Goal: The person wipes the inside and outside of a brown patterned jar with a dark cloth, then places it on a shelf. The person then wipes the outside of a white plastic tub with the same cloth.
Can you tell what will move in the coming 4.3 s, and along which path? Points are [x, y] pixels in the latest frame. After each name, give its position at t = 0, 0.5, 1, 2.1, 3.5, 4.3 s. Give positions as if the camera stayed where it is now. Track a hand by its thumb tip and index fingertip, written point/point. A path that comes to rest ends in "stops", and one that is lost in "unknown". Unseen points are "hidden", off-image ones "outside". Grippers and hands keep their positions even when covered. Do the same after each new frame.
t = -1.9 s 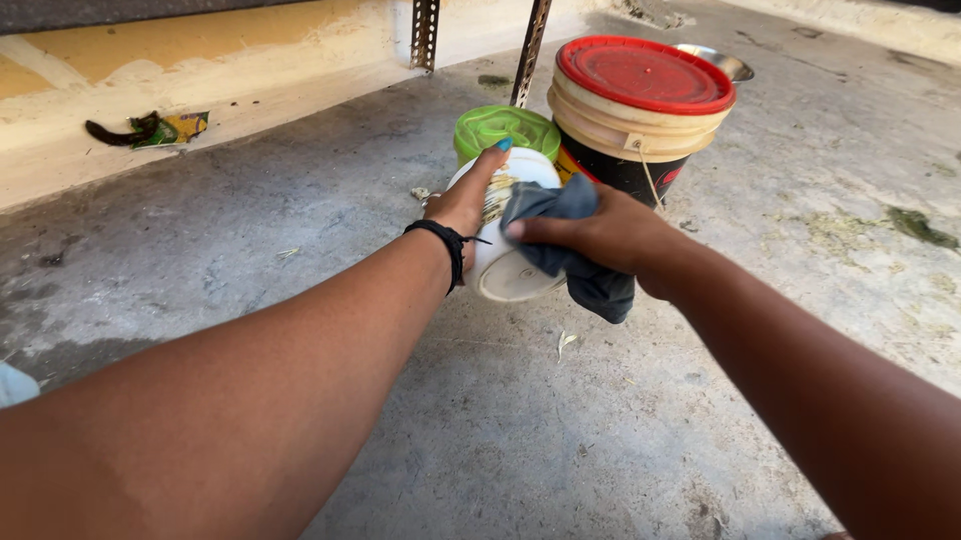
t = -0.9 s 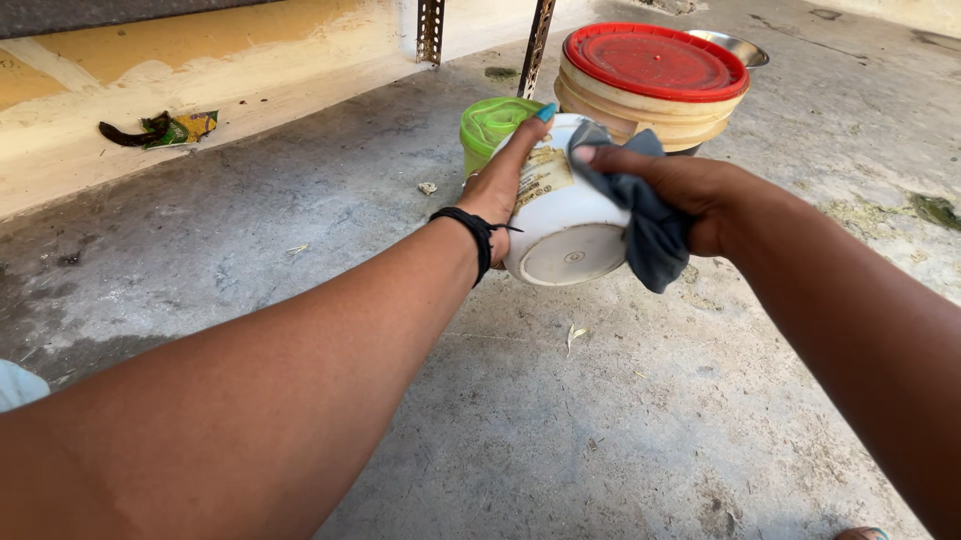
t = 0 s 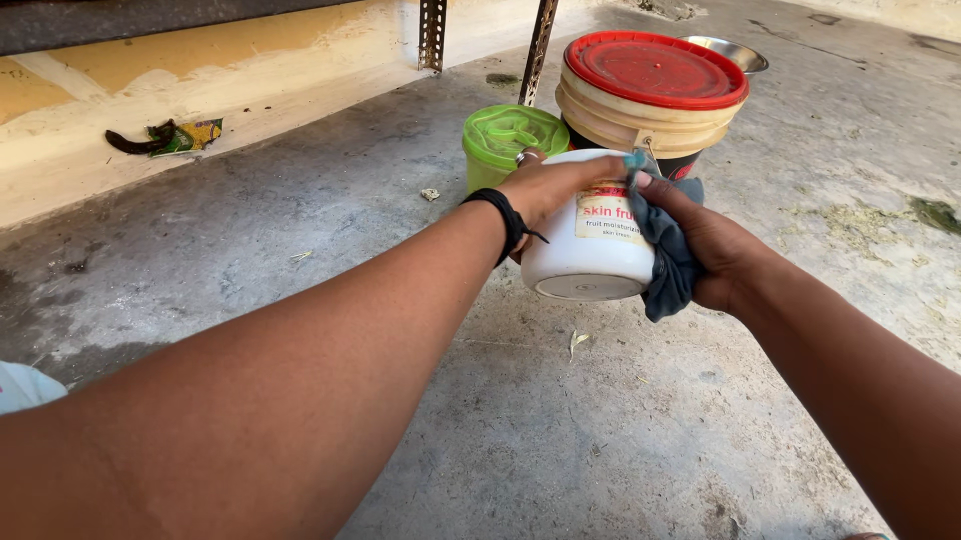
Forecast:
white plastic tub with fruit label: [592, 225] [601, 183] [575, 125] [567, 123] [568, 131] [617, 46]
dark blue-grey cloth: [668, 243] [690, 212] [674, 195] [665, 168] [659, 172] [698, 176]
left hand: [605, 160]/[563, 177] [590, 97]/[602, 134] [545, 28]/[562, 78] [557, 35]/[491, 77] [573, 31]/[482, 88] outside
right hand: [641, 176]/[616, 211] [675, 117]/[613, 162] [654, 108]/[617, 167] [617, 128]/[606, 142] [565, 142]/[599, 145] [724, 46]/[613, 78]

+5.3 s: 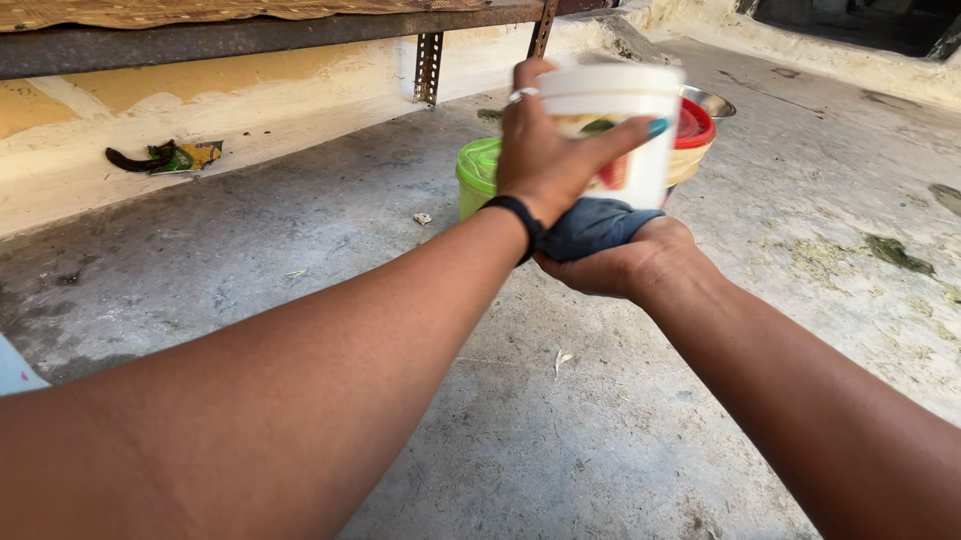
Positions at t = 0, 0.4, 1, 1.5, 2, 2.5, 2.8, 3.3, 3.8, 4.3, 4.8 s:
white plastic tub with fruit label: [608, 138] [548, 229] [516, 331] [513, 315] [510, 318] [519, 316] [523, 311] [520, 319] [520, 319] [525, 319] [536, 304]
dark blue-grey cloth: [598, 228] [661, 217] [527, 258] [542, 261] [508, 256] [544, 277] [557, 278] [547, 284] [558, 295] [573, 299] [612, 361]
left hand: [652, 130]/[559, 66] [582, 227]/[506, 148] [537, 347]/[498, 236] [522, 335]/[513, 254] [516, 331]/[509, 260] [524, 335]/[529, 276] [531, 333]/[532, 263] [531, 335]/[522, 273] [534, 340]/[515, 257] [534, 345]/[509, 255] [534, 331]/[522, 243]
right hand: [625, 208]/[556, 191] [708, 206]/[659, 194] [530, 259]/[548, 242] [541, 253]/[551, 250] [510, 252]/[518, 245] [531, 251]/[535, 246] [547, 252]/[554, 251] [535, 259]/[540, 254] [548, 272]/[555, 260] [564, 282]/[576, 268] [595, 308]/[596, 319]

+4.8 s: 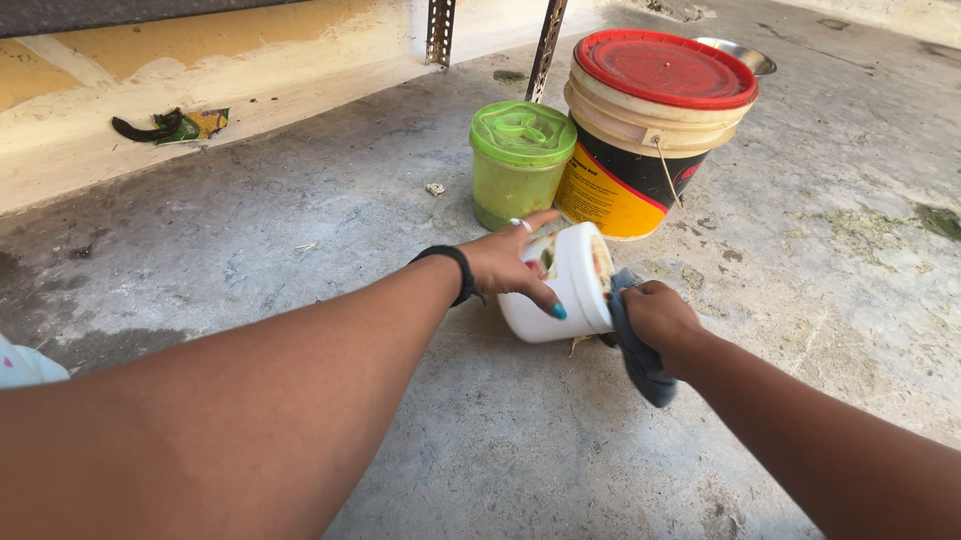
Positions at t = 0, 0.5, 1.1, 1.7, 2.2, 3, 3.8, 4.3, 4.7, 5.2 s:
white plastic tub with fruit label: [559, 282] [558, 275] [569, 278] [555, 269] [571, 283] [537, 269] [529, 303] [537, 284] [535, 286] [541, 281]
dark blue-grey cloth: [638, 342] [597, 277] [607, 260] [595, 272] [608, 274] [608, 332] [542, 245] [577, 316] [569, 262] [588, 279]
left hand: [557, 312]/[545, 216] [564, 324]/[556, 208] [573, 322]/[580, 213] [561, 311]/[560, 207] [567, 327]/[571, 213] [532, 300]/[508, 223] [517, 245]/[504, 223] stops
right hand: [623, 286]/[622, 298] [586, 224]/[600, 225] [588, 219]/[618, 223] [578, 278]/[610, 253] [579, 216]/[613, 228] [586, 323]/[618, 298] [562, 232]/[570, 227] [591, 289]/[570, 298] [568, 240]/[596, 246] [589, 244]/[577, 259]

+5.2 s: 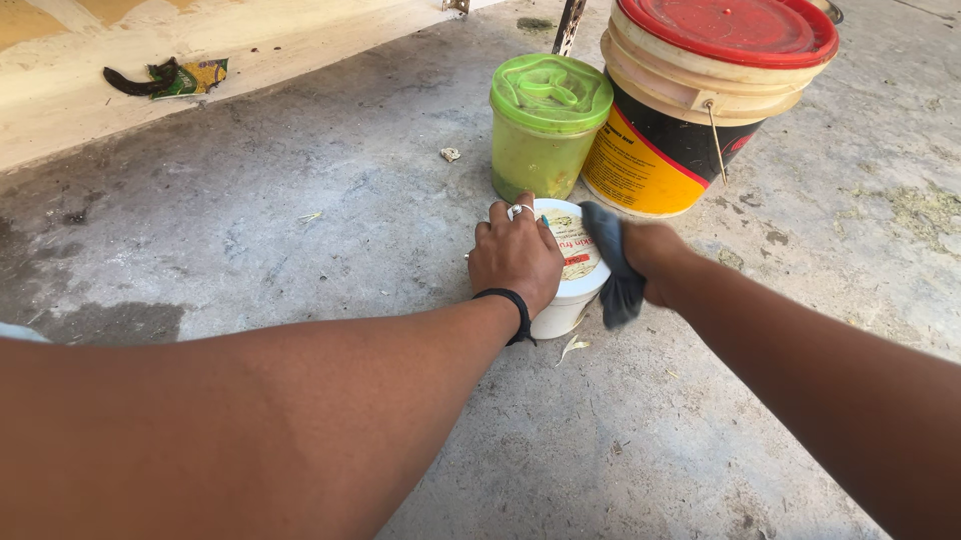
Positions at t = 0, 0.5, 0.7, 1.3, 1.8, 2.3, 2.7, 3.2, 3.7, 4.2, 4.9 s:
white plastic tub with fruit label: [563, 270] [559, 271] [558, 274] [564, 267] [548, 265] [554, 270] [548, 271] [555, 290] [567, 285] [568, 287] [577, 280]
dark blue-grey cloth: [614, 264] [593, 285] [591, 239] [597, 307] [579, 268] [550, 191] [535, 227] [564, 275] [563, 236] [577, 247] [598, 230]
left hand: [541, 228]/[524, 197] [543, 227]/[525, 196] [546, 228]/[528, 197] [540, 226]/[525, 194] [535, 217]/[527, 191] [537, 218]/[523, 193] [510, 187]/[534, 211] [561, 210]/[552, 216] [571, 221]/[566, 234] [569, 221]/[569, 236] [561, 218]/[556, 233]
right hand: [617, 225]/[603, 241] [618, 248]/[636, 248] [591, 224]/[612, 210] [613, 264]/[591, 273] [588, 254]/[630, 254] [559, 225]/[556, 200] [545, 256]/[527, 227] [566, 282]/[551, 258] [580, 244]/[580, 216] [556, 268]/[572, 230] [606, 241]/[614, 212]

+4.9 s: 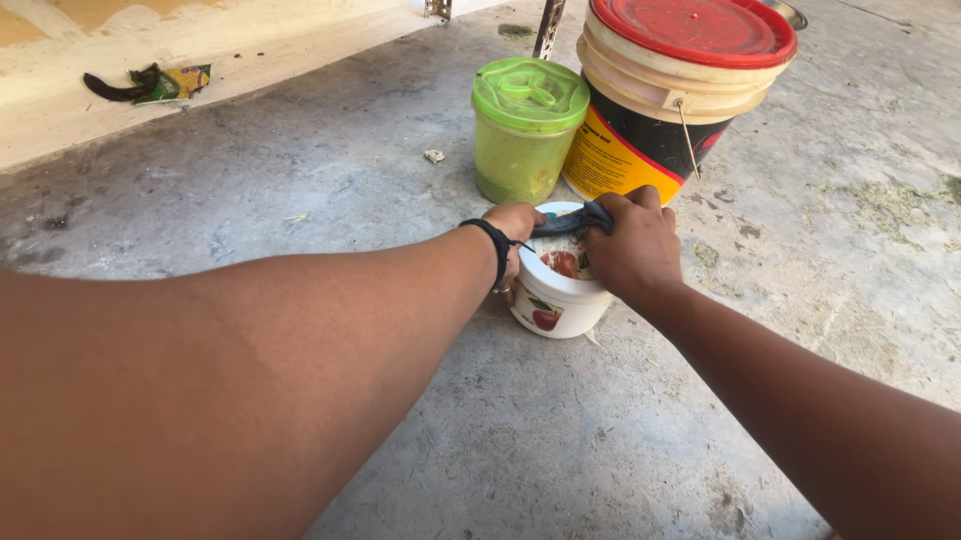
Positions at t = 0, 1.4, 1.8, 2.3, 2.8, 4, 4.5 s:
dark blue-grey cloth: [578, 222] [579, 225] [593, 218] [575, 224] [568, 224] [543, 265] [629, 286]
left hand: [544, 212]/[539, 228] [550, 210]/[534, 226] [538, 205]/[541, 223] [543, 208]/[547, 220] [524, 210]/[523, 219] [527, 224]/[530, 231] [528, 221]/[525, 219]
right hand: [586, 232]/[593, 205] [580, 240]/[585, 219] [589, 233]/[598, 209] [579, 234]/[585, 215] [566, 243]/[578, 219] [539, 283]/[543, 266] [596, 294]/[591, 271]

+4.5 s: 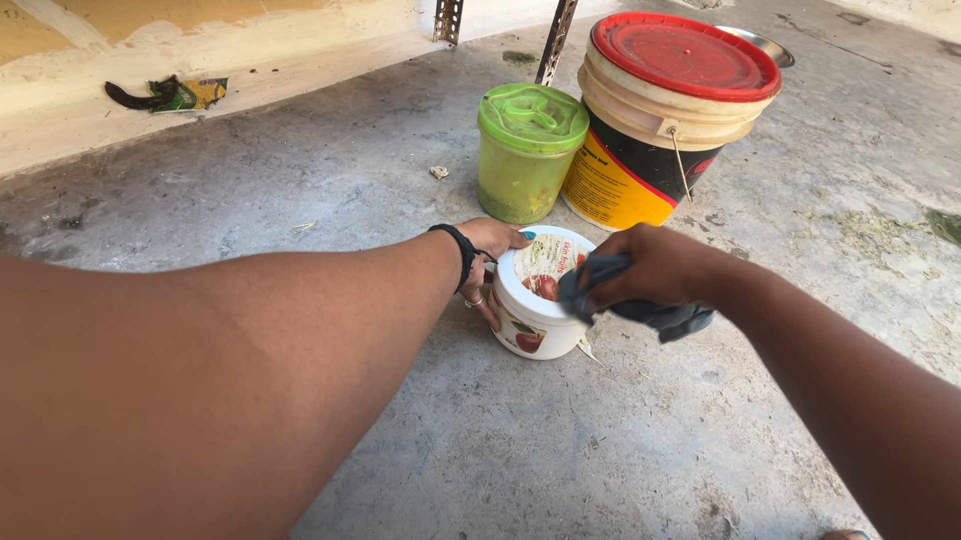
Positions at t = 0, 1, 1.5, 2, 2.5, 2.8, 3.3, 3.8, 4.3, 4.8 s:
white plastic tub with fruit label: [544, 293] [542, 300] [574, 297] [574, 303] [551, 292] [541, 290] [522, 280] [538, 292] [526, 278] [544, 287]
dark blue-grey cloth: [623, 297] [527, 240] [623, 268] [637, 311] [640, 290] [586, 246] [565, 234] [608, 305] [568, 258] [596, 284]
left hand: [529, 235]/[526, 233] [493, 185]/[502, 240] [549, 239]/[523, 255] [583, 286]/[590, 241] [597, 271]/[563, 216] [589, 236]/[542, 226] [550, 206]/[563, 232] [567, 252]/[547, 220] [552, 211]/[545, 223] [567, 241]/[530, 213]
right hand: [592, 304]/[588, 282] [518, 252]/[525, 230] [593, 227]/[619, 221] [640, 260]/[647, 264] [675, 259]/[656, 253] [596, 228]/[599, 225] [553, 261]/[570, 231] [602, 251]/[591, 270] [543, 302]/[571, 253] [595, 236]/[588, 249]

